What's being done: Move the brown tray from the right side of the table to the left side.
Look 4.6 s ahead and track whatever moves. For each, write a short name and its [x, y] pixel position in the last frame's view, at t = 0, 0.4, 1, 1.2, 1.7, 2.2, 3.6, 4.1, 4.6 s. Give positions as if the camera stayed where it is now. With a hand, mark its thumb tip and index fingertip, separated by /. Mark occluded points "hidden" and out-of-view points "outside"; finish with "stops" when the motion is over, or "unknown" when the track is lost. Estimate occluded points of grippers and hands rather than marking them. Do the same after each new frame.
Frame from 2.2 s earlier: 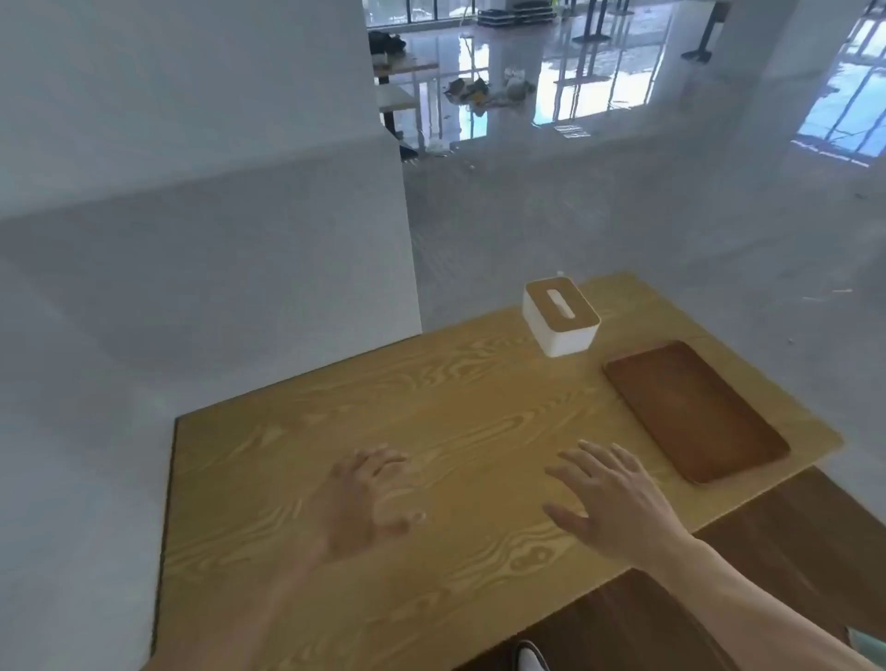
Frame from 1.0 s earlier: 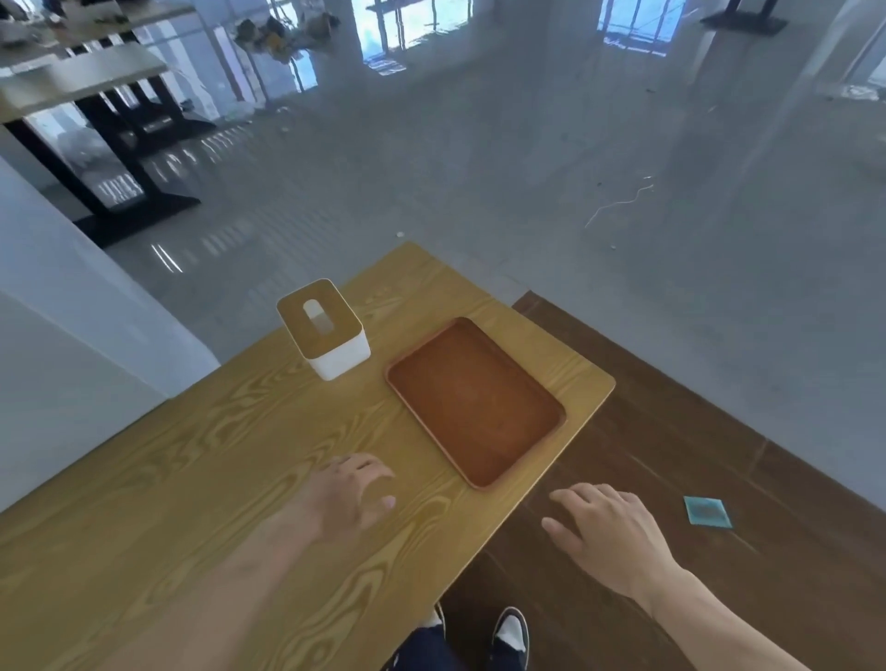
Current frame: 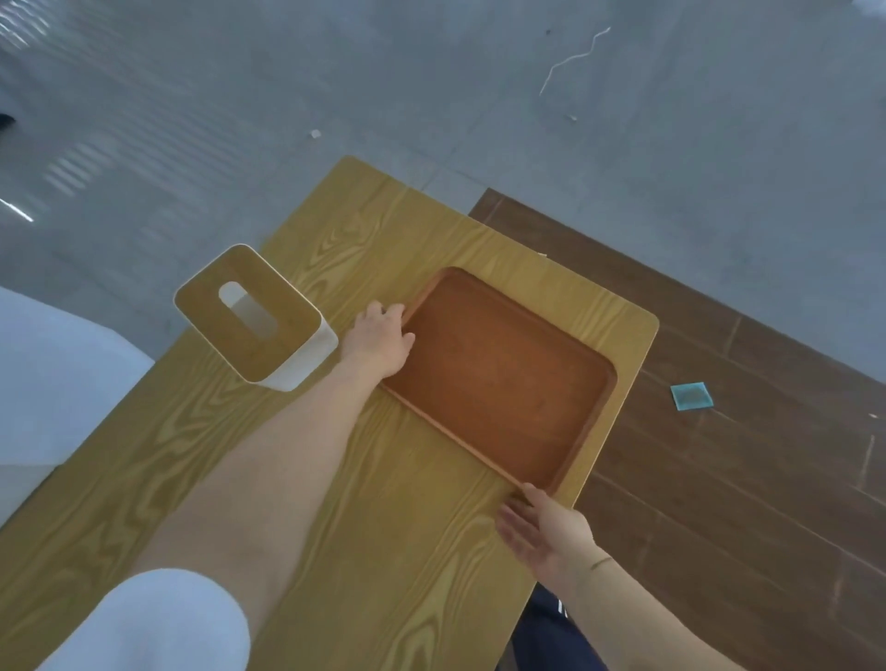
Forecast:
brown wooden tray: [498, 379] [509, 386] [484, 432] [448, 475] outside outside outside outside outside
left hand: [409, 332]/[398, 306] [391, 395]/[391, 379] [381, 535]/[360, 488] [353, 617]/[318, 576] outside outside outside outside outside
right hand: [490, 533]/[491, 540] [567, 469]/[575, 466] [594, 465]/[607, 448] [569, 484]/[577, 458] [416, 649]/[421, 600] outside [173, 670]/[210, 643] [180, 652]/[224, 590] [186, 665]/[206, 559]

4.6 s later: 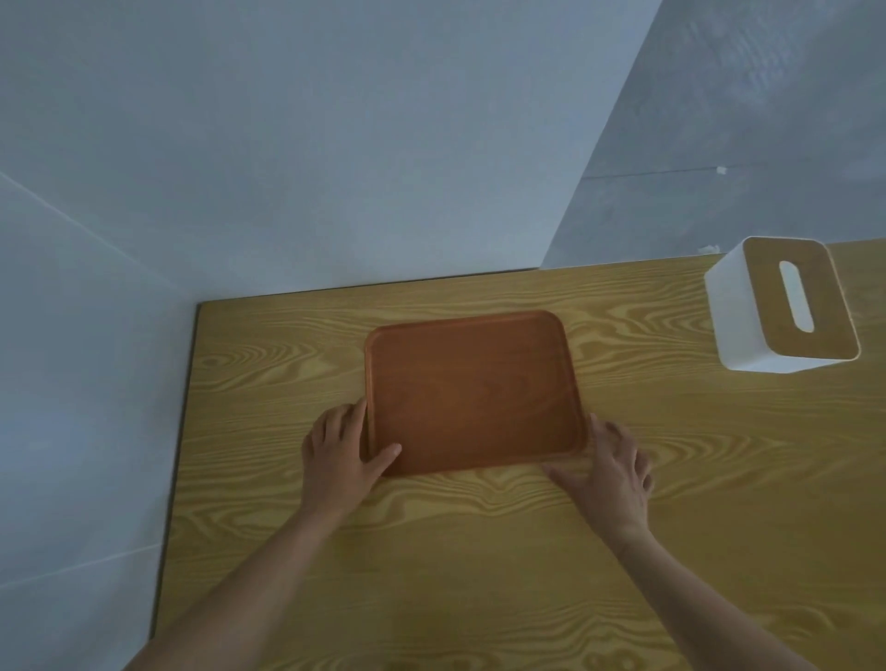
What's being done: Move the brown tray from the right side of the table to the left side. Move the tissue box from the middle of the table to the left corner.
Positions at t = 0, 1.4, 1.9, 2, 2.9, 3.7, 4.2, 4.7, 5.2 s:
brown wooden tray: [473, 392] [481, 340] stops
left hand: [397, 443]/[359, 403] [415, 419]/[373, 355] [411, 415]/[368, 359] [407, 421]/[363, 373] [516, 540]/[494, 502] [806, 626]/[764, 551] [810, 415]/[785, 366] [764, 299]/[822, 256] [727, 286]/[847, 267]
right hand: [543, 464]/[595, 416] [548, 402]/[582, 352] [550, 401]/[587, 352] [556, 409]/[596, 364] [663, 580]/[666, 555] outside outside [842, 347]/outside [751, 312]/[848, 295]

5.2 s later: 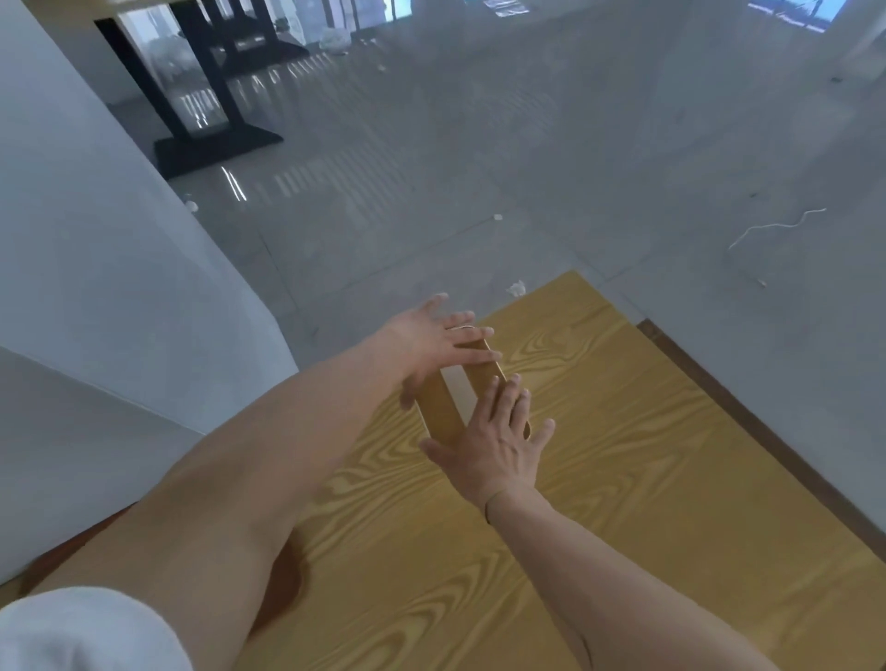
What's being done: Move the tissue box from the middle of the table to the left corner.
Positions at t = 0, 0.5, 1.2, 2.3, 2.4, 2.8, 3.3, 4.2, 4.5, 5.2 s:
white tissue box with wooden lid: [467, 393] [463, 414] [454, 479] outside outside outside outside outside outside outside
left hand: [405, 405]/[496, 345] [416, 436]/[474, 350] [432, 551]/[427, 400] outside outside unknown
right hand: [421, 433]/[504, 373] [444, 471]/[493, 369] [497, 571]/[469, 410] outside outside outside outside outside outside outside

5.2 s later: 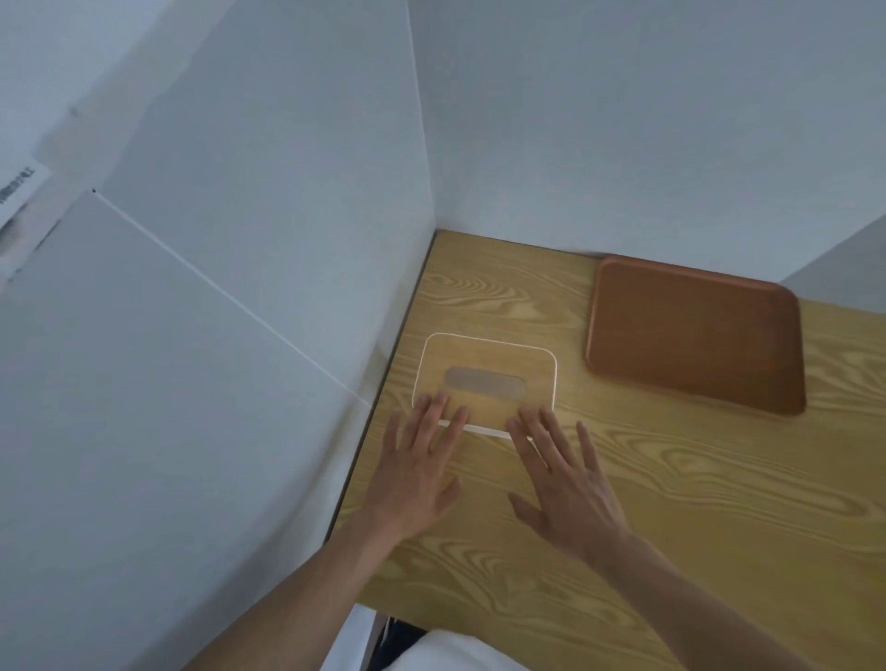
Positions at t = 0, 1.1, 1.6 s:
white tissue box with wooden lid: [485, 385] [471, 309] [470, 266]
left hand: [464, 475]/[461, 405] [456, 368]/[450, 325] [449, 323]/[447, 281]
right hand: [511, 499]/[517, 424] [490, 392]/[493, 329] [495, 344]/[489, 285]

